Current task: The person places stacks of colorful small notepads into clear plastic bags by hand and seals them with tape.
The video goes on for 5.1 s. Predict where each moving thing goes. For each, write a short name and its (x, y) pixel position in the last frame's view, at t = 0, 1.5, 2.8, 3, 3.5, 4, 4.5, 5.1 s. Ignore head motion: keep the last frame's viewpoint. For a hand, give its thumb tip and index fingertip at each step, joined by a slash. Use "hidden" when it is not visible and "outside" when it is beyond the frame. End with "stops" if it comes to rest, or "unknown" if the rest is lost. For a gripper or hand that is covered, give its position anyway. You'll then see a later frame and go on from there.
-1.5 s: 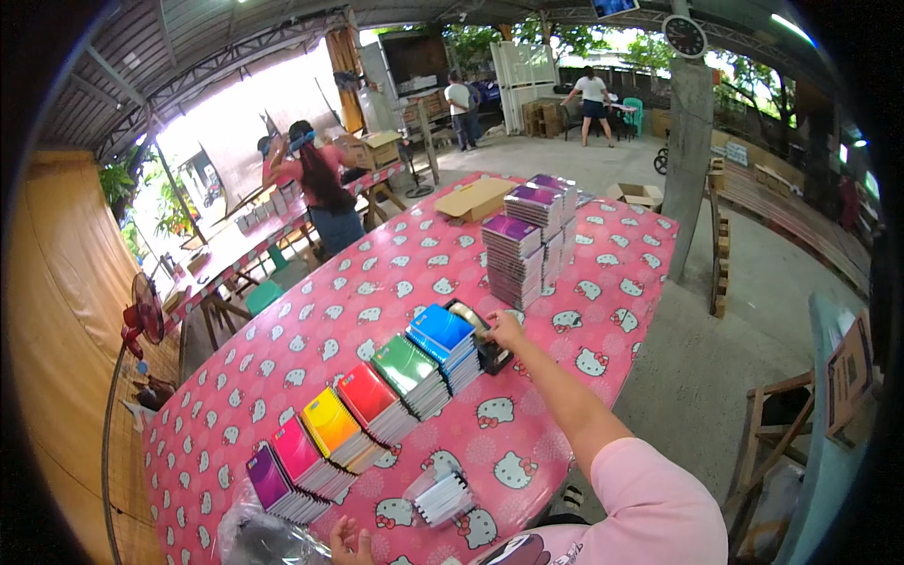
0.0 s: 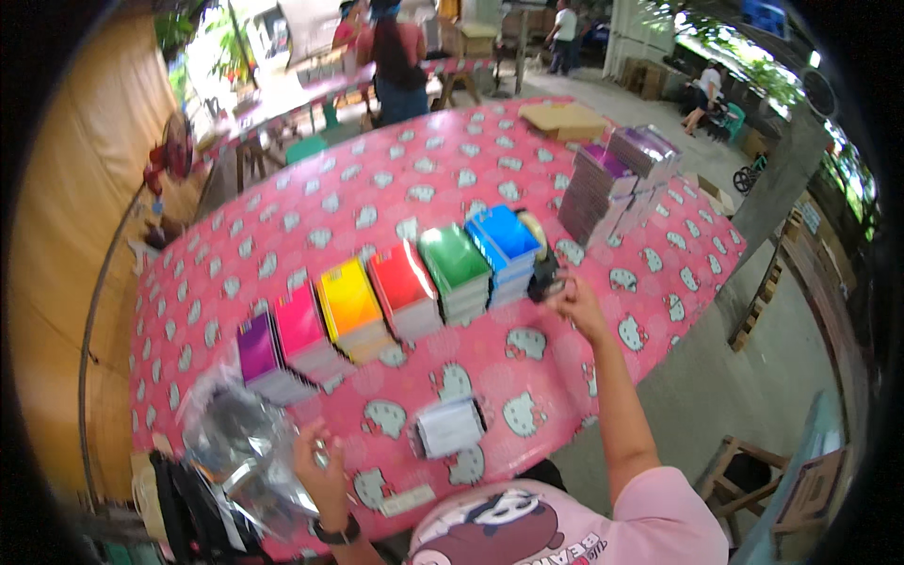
plastic-wrapped notepad bundle: (449, 427) (451, 428) (459, 414) (464, 416) (455, 414) (456, 409) (453, 409) (456, 421)
left hand: (337, 443)/(319, 425) (458, 466)/(439, 429) (429, 447)/(411, 403) (450, 451)/(416, 411) (455, 446)/(457, 423) (444, 402)/(443, 378) (451, 390)/(455, 375) (450, 440)/(447, 403)
right hand: (550, 304)/(557, 273) (463, 413)/(428, 396) (438, 416)/(426, 350) (466, 409)/(476, 350) (472, 403)/(462, 378) (475, 408)/(466, 376) (473, 409)/(465, 380) (469, 442)/(458, 401)

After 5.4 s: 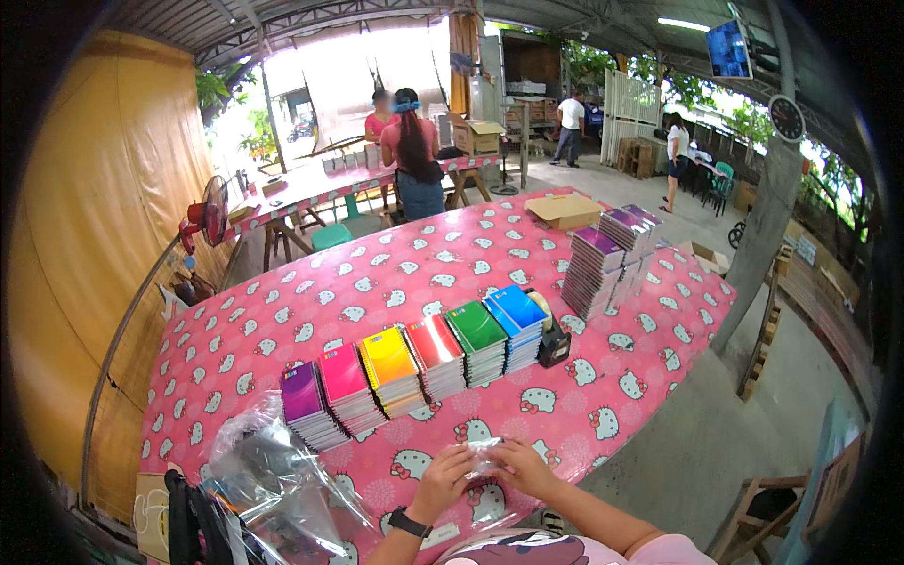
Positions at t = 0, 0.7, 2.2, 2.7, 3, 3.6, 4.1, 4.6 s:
left hand: (471, 477)/(476, 461) (493, 470)/(474, 445) (481, 477)/(475, 464) (475, 468)/(470, 460) (471, 465)/(445, 440) (465, 457)/(443, 429) (490, 505)/(477, 472) (492, 506)/(478, 469)
right hand: (490, 474)/(484, 452) (503, 460)/(507, 426) (494, 468)/(496, 437) (486, 468)/(484, 432) (482, 469)/(486, 424) (474, 466)/(472, 442) (494, 447)/(488, 433) (559, 330)/(571, 319)

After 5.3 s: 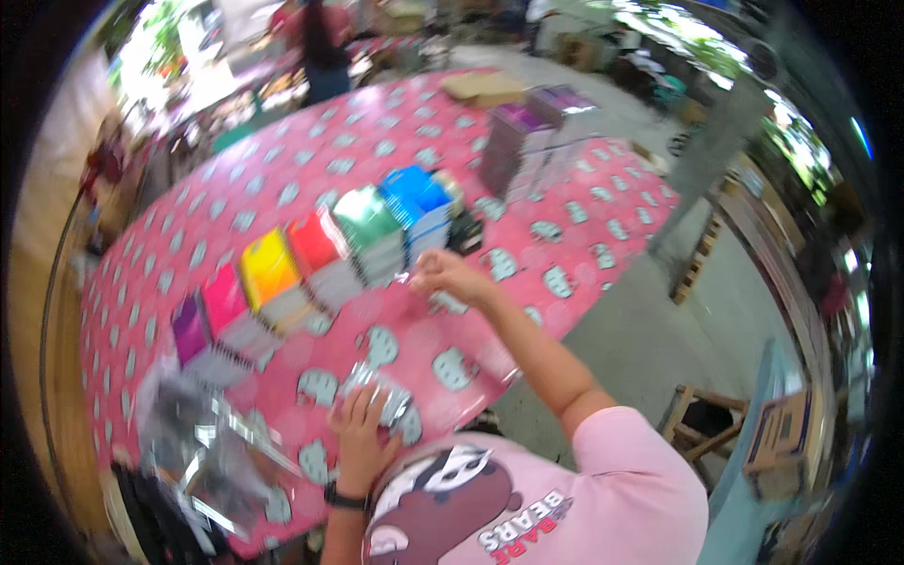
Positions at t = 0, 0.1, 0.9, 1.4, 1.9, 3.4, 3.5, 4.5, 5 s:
plastic-wrapped notepad bundle: (377, 395) (397, 385) (380, 391) (385, 371) (525, 218) (535, 119) stops
clear plastic sheet: hidden hidden hidden hidden hidden (255, 404) (256, 395) (384, 337) (367, 369)
strip of clear tape: (405, 278) (406, 305) (382, 353) hidden hidden hidden hidden hidden hidden
left hand: (399, 433)/(385, 391) (410, 427)/(405, 387) (406, 424)/(403, 386) (400, 391)/(369, 337) (456, 350)/(436, 319) (255, 455)/(223, 462) (257, 445)/(224, 449) (322, 383)/(325, 387) (293, 400)/(302, 406)
right hand: (414, 279)/(415, 266) (410, 322)/(403, 300) (387, 385)/(377, 355) (424, 379)/(431, 344) (534, 237)/(558, 198) (282, 373)/(270, 369) (294, 363)/(283, 359) (489, 313)/(452, 307) (438, 325)/(445, 329)

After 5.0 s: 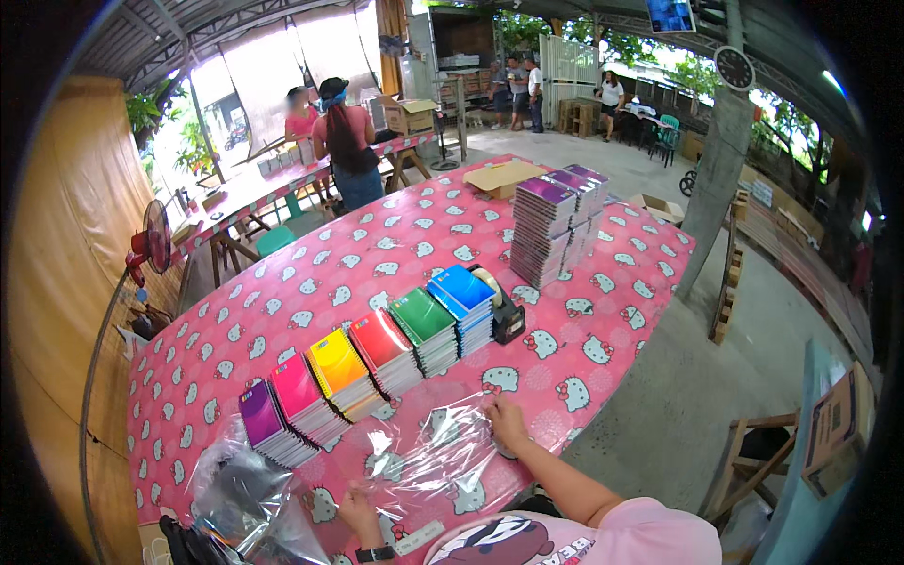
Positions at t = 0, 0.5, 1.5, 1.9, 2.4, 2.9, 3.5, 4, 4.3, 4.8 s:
clear plastic sheet: (424, 452) (423, 469) (415, 475) (414, 469) (428, 468) (435, 471) (413, 476) (428, 479) stops
purple notepad: (260, 412) (260, 412) (260, 412) (260, 412) (260, 412) (260, 412) (260, 412) (257, 403) (318, 515) (422, 478)
left hand: (354, 483)/(363, 488) (350, 488)/(355, 493) (197, 559)/(191, 562) (266, 515)/(235, 512) (421, 491)/(394, 467) (401, 501)/(367, 485) (393, 511)/(363, 494) (312, 530)/(285, 525) (319, 520)/(298, 506) (411, 476)/(404, 473)
right hand: (485, 406)/(492, 409) (478, 413)/(483, 412) (475, 412)/(479, 412) (472, 405)/(478, 406) (459, 422)/(458, 404) (457, 444)/(452, 414) (368, 439)/(351, 424) (265, 448)/(250, 434) (288, 471)/(270, 455) (294, 395)/(283, 387)

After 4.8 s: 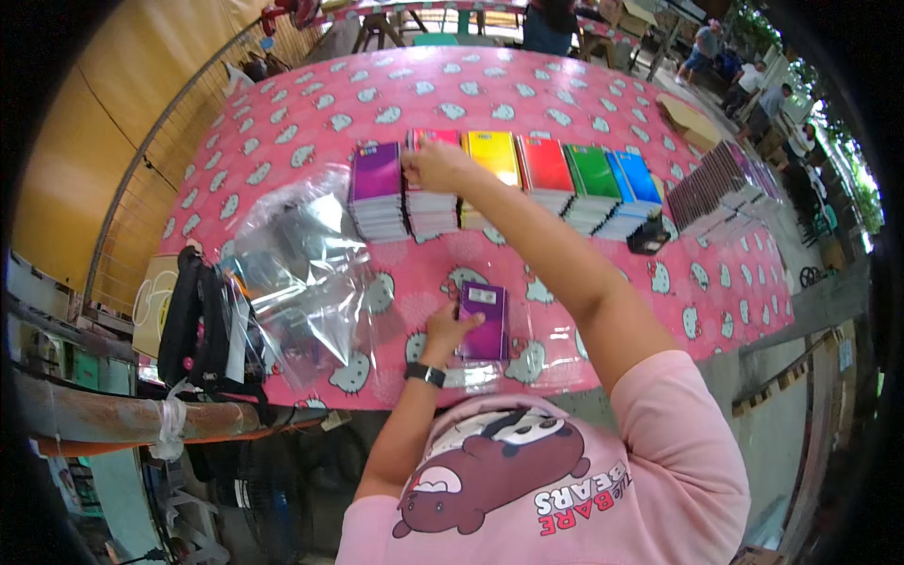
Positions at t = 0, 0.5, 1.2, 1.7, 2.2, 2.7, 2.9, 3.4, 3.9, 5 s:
purple notepad: (483, 322) (463, 304) hidden hidden hidden hidden hidden hidden hidden hidden
pink notepad: (435, 150) (488, 327) (482, 319) (457, 305) hidden hidden hidden hidden hidden hidden
yellow notepad: (493, 155) (493, 155) (491, 151) (492, 328) (487, 321) (475, 321) (468, 302) (465, 305) (464, 302) (496, 301)
red notepad: (544, 164) (544, 164) (544, 164) (544, 164) (545, 156) (515, 337) (498, 336) (488, 337) (479, 310) (540, 293)
green notepad: (592, 171) (592, 171) (592, 171) (592, 171) (592, 171) (592, 171) (592, 171) (542, 311) (493, 333) (533, 315)
blue notepad: (634, 178) (634, 178) (634, 178) (634, 178) (634, 178) (634, 178) (634, 178) (634, 178) (631, 174) (510, 337)
left hand: (477, 314)/(469, 307) (477, 315)/(474, 309) (475, 315)/(470, 306) (471, 320)/(465, 309) (471, 324)/(464, 305) (477, 314)/(466, 298) (478, 322)/(458, 294) (474, 313)/(446, 288) (481, 326)/(439, 281) (504, 341)/(487, 294)
right hand: (416, 170)/(407, 157) (486, 293)/(474, 284) (471, 173)/(468, 156) (477, 271)/(467, 257) (515, 184)/(509, 172) (511, 308)/(496, 295) (516, 239)/(513, 206) (543, 275)/(530, 257) (639, 202)/(636, 191) (513, 340)/(543, 292)

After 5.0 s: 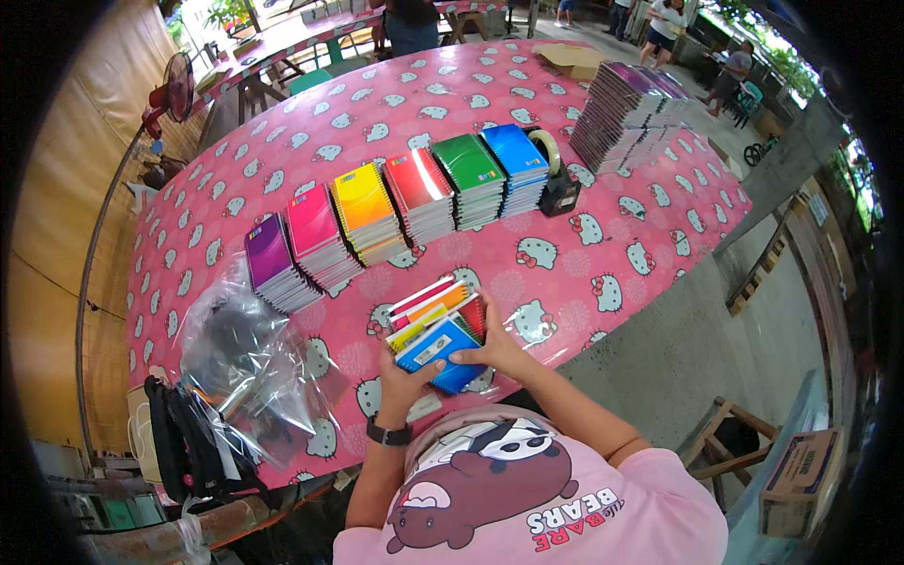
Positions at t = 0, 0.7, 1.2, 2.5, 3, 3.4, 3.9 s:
clear plastic sheet: (452, 342) (452, 342) (452, 342) (466, 314) (477, 319) (453, 326) (451, 325)
blue notepad: (442, 356) (448, 351) (433, 327) (451, 303) (453, 306) (436, 312) (436, 312)
left hand: (441, 360)/(410, 321) (454, 358)/(418, 311) (434, 321)/(413, 303) (461, 309)/(420, 294) (453, 311)/(429, 293) (429, 320)/(405, 300) (406, 316)/(408, 302)
right hand: (451, 356)/(468, 296) (454, 355)/(452, 301) (493, 294)/(495, 258) (481, 365)/(469, 344) (498, 313)/(489, 303) (441, 301)/(443, 276) (434, 316)/(434, 279)

